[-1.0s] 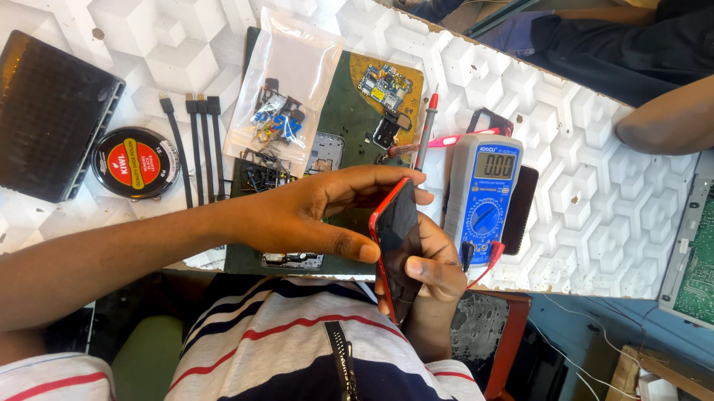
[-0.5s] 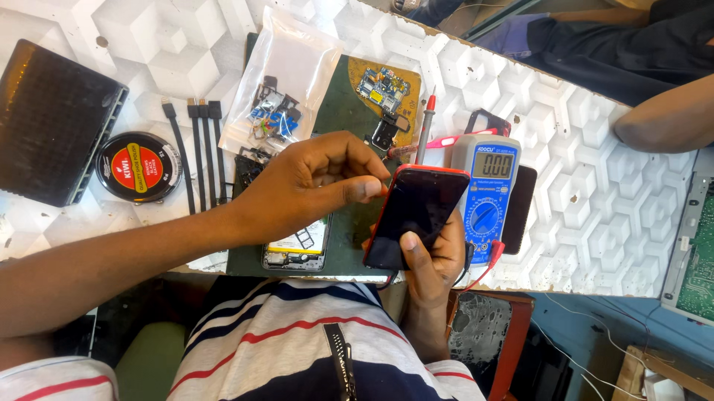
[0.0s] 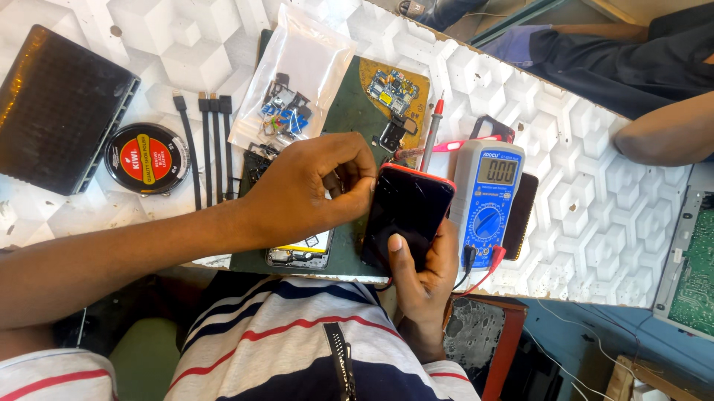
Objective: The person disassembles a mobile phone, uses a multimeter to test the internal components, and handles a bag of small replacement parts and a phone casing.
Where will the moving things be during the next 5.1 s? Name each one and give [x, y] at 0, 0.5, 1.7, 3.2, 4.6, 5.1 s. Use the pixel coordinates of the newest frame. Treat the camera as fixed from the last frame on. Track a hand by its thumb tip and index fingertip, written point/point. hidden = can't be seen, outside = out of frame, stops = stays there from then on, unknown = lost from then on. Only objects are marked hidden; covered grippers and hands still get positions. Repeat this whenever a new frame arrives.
red phone with black screen: [406, 219] [407, 221] [412, 226] [419, 228] [386, 230] [381, 225]
left hand: [369, 191]/[362, 183] [378, 188]/[368, 182] [376, 199]/[364, 196] [390, 196]/[383, 192] [349, 138]/[339, 144] [348, 133]/[339, 142]
right hand: [399, 239]/[417, 211] [401, 241]/[418, 210] [403, 245]/[418, 216] [412, 244]/[424, 212] [358, 271]/[418, 208] [346, 281]/[397, 216]

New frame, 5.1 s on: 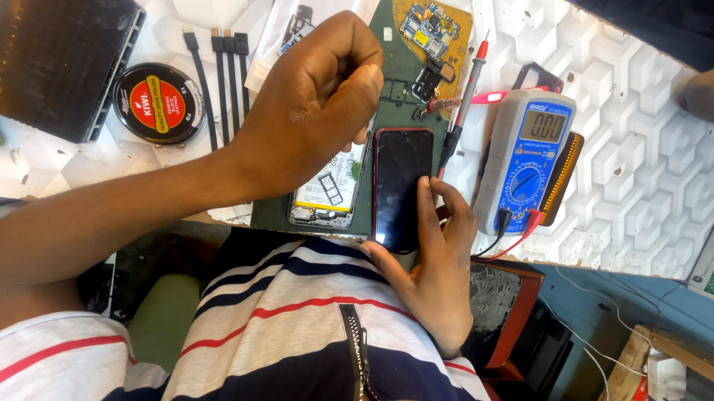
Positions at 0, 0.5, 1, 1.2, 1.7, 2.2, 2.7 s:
small black SIM tray: [396, 91] [392, 154] [391, 142] [383, 147] [368, 136] [364, 141] [348, 143]
clear plastic bag of small parts: [299, 25] [299, 25] [299, 25] [299, 25] [311, 4] stops
left hand: [376, 76]/[364, 87] [378, 140]/[362, 127] [312, 169]/[340, 137] [313, 161]/[333, 130] [307, 72]/[305, 58] [285, 10]/[317, 18] [294, 29]/[325, 32]
right hand: [364, 248]/[424, 179] [404, 183]/[431, 145] [397, 148]/[404, 135] [392, 150]/[397, 138] [372, 149]/[383, 133] [374, 153]/[380, 139] [360, 151]/[366, 131]

